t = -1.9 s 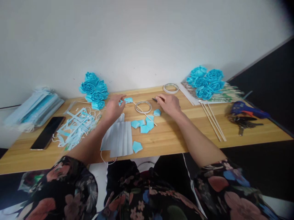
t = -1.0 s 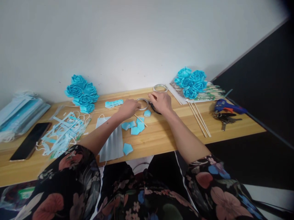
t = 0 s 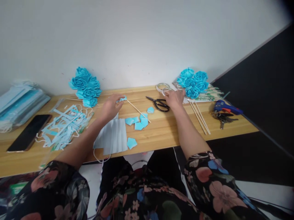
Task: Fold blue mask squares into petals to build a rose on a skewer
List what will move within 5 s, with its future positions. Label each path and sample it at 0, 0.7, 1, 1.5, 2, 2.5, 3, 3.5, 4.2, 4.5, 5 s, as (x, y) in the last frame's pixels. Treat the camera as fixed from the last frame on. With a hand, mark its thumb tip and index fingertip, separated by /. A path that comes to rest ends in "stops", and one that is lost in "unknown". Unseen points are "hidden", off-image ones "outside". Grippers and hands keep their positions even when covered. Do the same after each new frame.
wooden skewer: (138, 111) (138, 111) (138, 111) (138, 111) (138, 111) (138, 111) (138, 111) (144, 107) (130, 99) stops
folded blue mask petal: (130, 121) (130, 121) (128, 120) (136, 102) (137, 97) (134, 102) (129, 108) (129, 107) (133, 114) (132, 114) (129, 109)
folded blue mask petal: (132, 143) (132, 143) (132, 143) (132, 143) (131, 144) (138, 124) stops
left hand: (122, 101)/(125, 97) (119, 106)/(123, 105) (120, 107)/(124, 106) (133, 131)/(132, 130) (135, 142)/(131, 142) (128, 109)/(130, 108) (126, 108)/(125, 112) (125, 107)/(125, 112) (130, 112)/(128, 118) (128, 109)/(126, 117) (127, 108)/(127, 112)
right hand: (166, 93)/(165, 93) (135, 112)/(134, 113) (132, 122)/(128, 119) (137, 101)/(140, 104) (137, 100)/(137, 95) (132, 106)/(132, 100) (137, 105)/(134, 102) (142, 104)/(138, 100) (133, 108)/(129, 107) (133, 109)/(129, 106) (131, 109)/(128, 104)

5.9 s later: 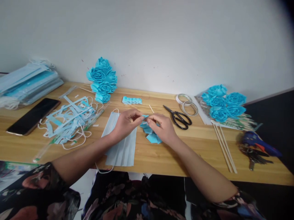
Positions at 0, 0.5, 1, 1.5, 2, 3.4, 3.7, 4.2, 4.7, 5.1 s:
left hand: (145, 117)/(142, 121) (145, 118)/(145, 121) (145, 119)/(144, 122) (144, 117)/(141, 120) (144, 120)/(142, 123) (142, 119)/(142, 123) (142, 119)/(142, 122) (143, 116)/(141, 112) (144, 121)/(140, 122) (144, 116)/(141, 119)
right hand: (147, 120)/(147, 126) (148, 120)/(149, 125) (147, 121)/(148, 126) (155, 115)/(151, 118) (150, 123)/(148, 125) (148, 118)/(147, 122) (148, 118)/(148, 121) (149, 117)/(148, 120) (148, 118)/(149, 123) (148, 117)/(147, 121)

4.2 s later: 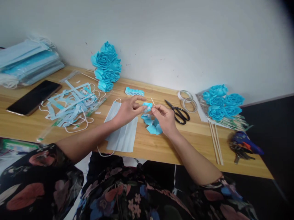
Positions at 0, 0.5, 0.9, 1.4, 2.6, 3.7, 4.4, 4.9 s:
left hand: (146, 107)/(144, 103) (146, 112)/(143, 113) (147, 108)/(143, 110) (145, 109)/(145, 109) (144, 111)/(145, 113) (147, 110)/(144, 110) (147, 110)/(145, 111) (146, 111)/(146, 111)
right hand: (151, 109)/(150, 111) (150, 109)/(151, 115) (151, 109)/(149, 113) (148, 111)/(149, 115) (149, 113)/(150, 118) (152, 110)/(149, 113) (153, 110)/(152, 113) (150, 112)/(150, 115)

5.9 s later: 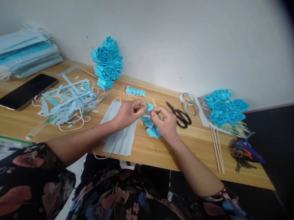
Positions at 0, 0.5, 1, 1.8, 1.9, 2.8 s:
left hand: (144, 108)/(144, 112) (147, 112)/(145, 112) (146, 110)/(145, 112) (149, 111)/(142, 115) (149, 111)/(144, 116) (147, 112)/(139, 116)

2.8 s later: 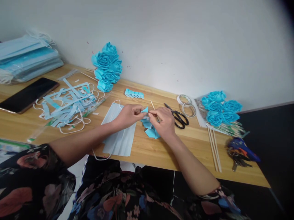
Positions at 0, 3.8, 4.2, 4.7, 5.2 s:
folded blue mask petal: (145, 111) (140, 99) (141, 101) (140, 104) (140, 104)
left hand: (146, 114)/(138, 117) (141, 101)/(135, 107) (142, 103)/(138, 108) (142, 106)/(139, 109) (142, 107)/(139, 110)
right hand: (150, 113)/(148, 116) (169, 110)/(164, 109) (147, 105)/(143, 105) (145, 106)/(143, 108) (145, 107)/(142, 108)

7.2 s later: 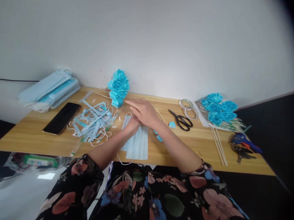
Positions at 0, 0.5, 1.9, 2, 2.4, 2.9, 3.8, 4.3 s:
left hand: (150, 108)/(152, 111) (149, 112)/(146, 116) (151, 115)/(148, 119) stops
right hand: (130, 107)/(122, 104) (154, 111)/(152, 114) (151, 115)/(150, 116) (151, 115)/(150, 116) (152, 115)/(150, 116) (152, 115)/(151, 118) (153, 115)/(150, 117) (154, 113)/(153, 106)

